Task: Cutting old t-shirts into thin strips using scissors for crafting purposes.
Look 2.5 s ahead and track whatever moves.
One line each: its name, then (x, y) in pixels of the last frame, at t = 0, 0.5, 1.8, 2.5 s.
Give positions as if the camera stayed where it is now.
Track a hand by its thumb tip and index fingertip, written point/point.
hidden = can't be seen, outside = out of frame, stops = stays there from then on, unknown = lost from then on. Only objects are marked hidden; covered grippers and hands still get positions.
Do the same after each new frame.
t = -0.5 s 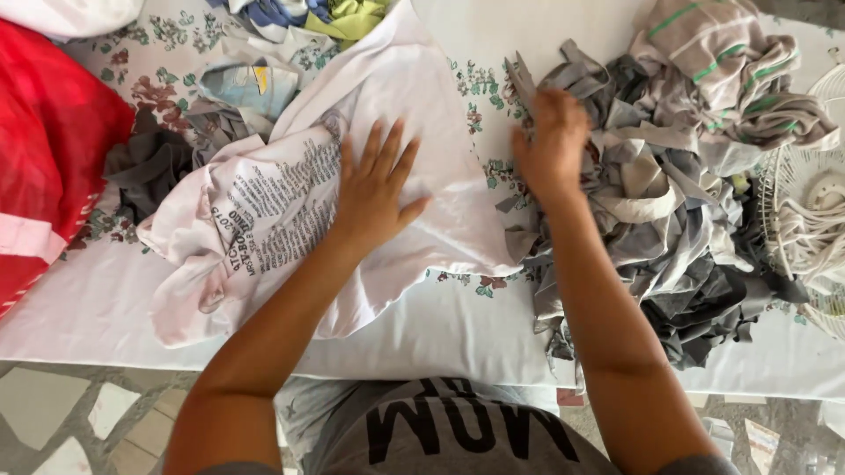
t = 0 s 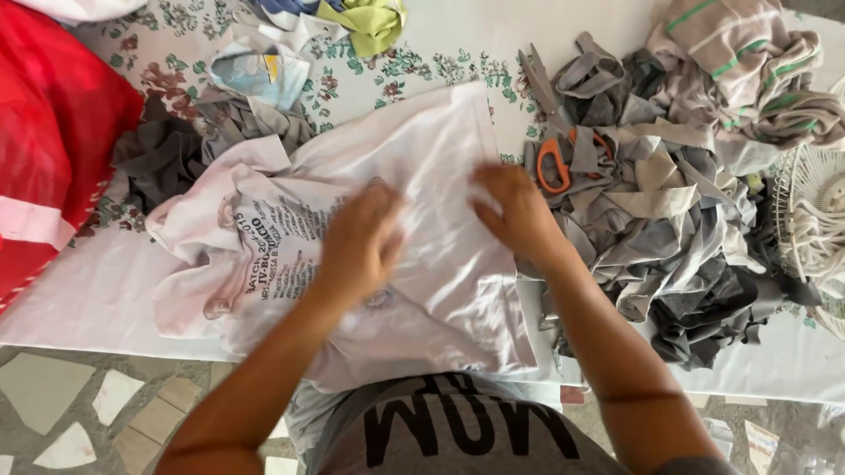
white t-shirt with black printed text: (363, 237) (363, 245) (345, 188) (332, 165)
left hand: (407, 237)/(413, 200) (342, 181)/(324, 164) (405, 224)/(395, 153) (288, 270)/(287, 238)
right hand: (474, 207)/(470, 183) (453, 172)/(448, 149) (488, 102)/(491, 74) (524, 219)/(522, 204)

